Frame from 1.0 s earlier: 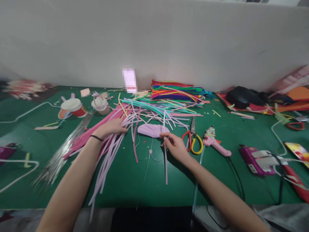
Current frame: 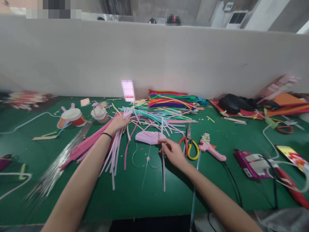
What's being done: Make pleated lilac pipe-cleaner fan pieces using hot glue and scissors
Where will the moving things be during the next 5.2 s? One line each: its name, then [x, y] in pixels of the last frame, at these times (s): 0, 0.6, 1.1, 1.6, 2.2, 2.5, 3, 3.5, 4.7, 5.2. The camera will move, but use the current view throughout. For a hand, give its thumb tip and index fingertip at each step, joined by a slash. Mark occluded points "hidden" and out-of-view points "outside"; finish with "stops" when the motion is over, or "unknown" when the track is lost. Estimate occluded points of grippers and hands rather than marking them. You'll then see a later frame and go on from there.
single lilac pipe cleaner: [163, 154] [149, 154] [192, 120] [187, 122] [177, 128] [171, 135] [177, 151] [177, 147] [177, 143] [168, 141]
bunch of lilac pipe cleaners: [117, 139] [115, 144] [114, 137] stops
left hand: [131, 121]/[129, 124] [133, 126]/[130, 119] [143, 138]/[142, 132] [140, 136]/[138, 130] [147, 148]/[147, 146] [147, 149]/[147, 148] [147, 148]/[147, 147] [143, 148]/[147, 144] [143, 143]/[142, 143] [138, 138]/[138, 139]
right hand: [162, 144]/[158, 142] [147, 146]/[145, 143] [169, 130]/[165, 131] [175, 129]/[171, 134] [163, 135]/[164, 138] [160, 144]/[159, 144] [157, 149]/[156, 149] [160, 147]/[158, 147] [155, 146]/[155, 147] [149, 148]/[149, 149]

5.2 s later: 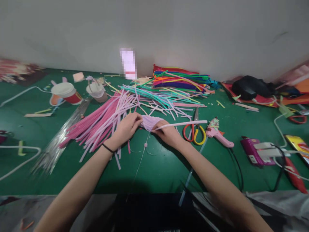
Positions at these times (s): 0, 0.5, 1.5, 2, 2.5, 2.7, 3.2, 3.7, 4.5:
single lilac pipe cleaner: [174, 125] [173, 123] [171, 131] [173, 132] [174, 129] [173, 128] [172, 123] [159, 108] [158, 103]
left hand: [141, 120]/[141, 121] [137, 125]/[135, 124] [142, 122]/[139, 123] [142, 127]/[141, 126] [144, 127]/[147, 127] [145, 127]/[148, 127] [146, 130]/[147, 129] [147, 129]/[150, 129] [150, 128]/[148, 125]

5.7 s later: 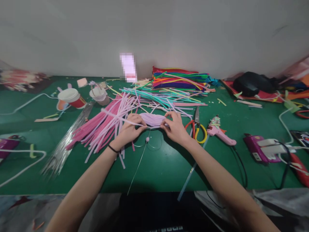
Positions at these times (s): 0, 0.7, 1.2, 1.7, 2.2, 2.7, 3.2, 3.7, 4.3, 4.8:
pleated lilac pipe-cleaner fan on wire frame: [152, 120] [153, 112] [152, 117] [140, 138] [140, 138] [143, 135] [143, 137] [147, 131] stops
single lilac pipe cleaner: [130, 122] [122, 120] [126, 153] [123, 174] [126, 180] [124, 174] [125, 173] [132, 174] [143, 114] [144, 111]
left hand: [148, 127]/[145, 128] [147, 121]/[145, 119] [130, 116]/[136, 110] [152, 133]/[150, 128] [151, 129]/[148, 127] [149, 127]/[152, 122] [148, 129]/[153, 129] [144, 145]/[150, 143] [151, 135]/[152, 135] [149, 132]/[149, 134]
right hand: [161, 126]/[162, 126] [158, 122]/[161, 119] [163, 119]/[163, 122] [149, 136]/[152, 140] [151, 138]/[152, 139] [148, 137]/[153, 139] [150, 139]/[153, 139] [153, 135]/[154, 136] [153, 133]/[155, 134] [149, 137]/[149, 135]

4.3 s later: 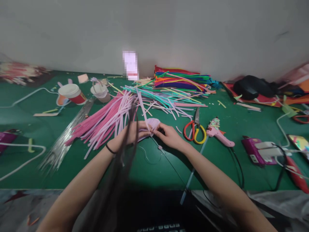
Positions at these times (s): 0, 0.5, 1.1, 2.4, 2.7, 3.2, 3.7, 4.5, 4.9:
pleated lilac pipe-cleaner fan on wire frame: [147, 129] [147, 129] [149, 127] [151, 124] [152, 123] [149, 124] stops
single lilac pipe cleaner: [144, 113] [145, 109] [150, 109] [165, 117] [164, 120] [161, 113] [160, 109] [168, 120] [171, 122]
left hand: [152, 133]/[153, 134] [149, 131]/[149, 132] [151, 128]/[150, 131] [152, 127]/[154, 126] [151, 127]/[152, 126] [149, 133]/[150, 133] [149, 133]/[149, 133] [150, 129]/[147, 131] [146, 129]/[146, 130]
right hand: [153, 132]/[155, 133] [149, 135]/[149, 134] [148, 133]/[153, 132] [149, 132]/[149, 132] [150, 132]/[150, 132] [151, 131]/[152, 130] [151, 129]/[150, 127] [155, 130]/[153, 131] [158, 131]/[155, 132]

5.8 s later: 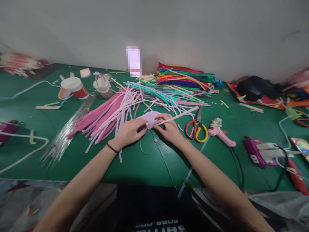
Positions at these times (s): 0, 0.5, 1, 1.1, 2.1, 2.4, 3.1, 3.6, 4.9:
single lilac pipe cleaner: [172, 119] [171, 123] [169, 125] [170, 126] [159, 111] [163, 111] [156, 105] [152, 105] [126, 117]

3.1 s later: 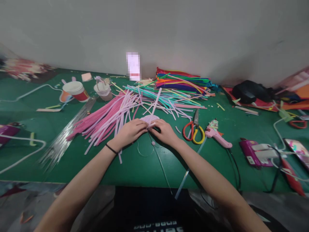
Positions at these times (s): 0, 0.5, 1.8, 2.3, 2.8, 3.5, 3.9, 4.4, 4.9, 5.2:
single lilac pipe cleaner: [154, 108] [150, 108] [126, 120] [125, 129] [140, 119] [140, 133] [125, 145] [123, 128] [121, 148] [121, 147]
left hand: [147, 131]/[149, 130] [147, 129]/[149, 129] [148, 131]/[146, 131] [149, 132]/[147, 130] [149, 129]/[149, 129] [149, 131]/[149, 132] [147, 132]/[145, 136] [140, 122]/[143, 122] [148, 133]/[149, 124] [148, 133]/[150, 121]
right hand: [150, 130]/[148, 130] [149, 130]/[148, 129] [151, 126]/[151, 128] [150, 126]/[151, 128] [152, 130]/[153, 130] [153, 129]/[155, 131] [154, 128]/[156, 129] [154, 131]/[152, 130] [150, 131]/[147, 133] [149, 131]/[149, 131]

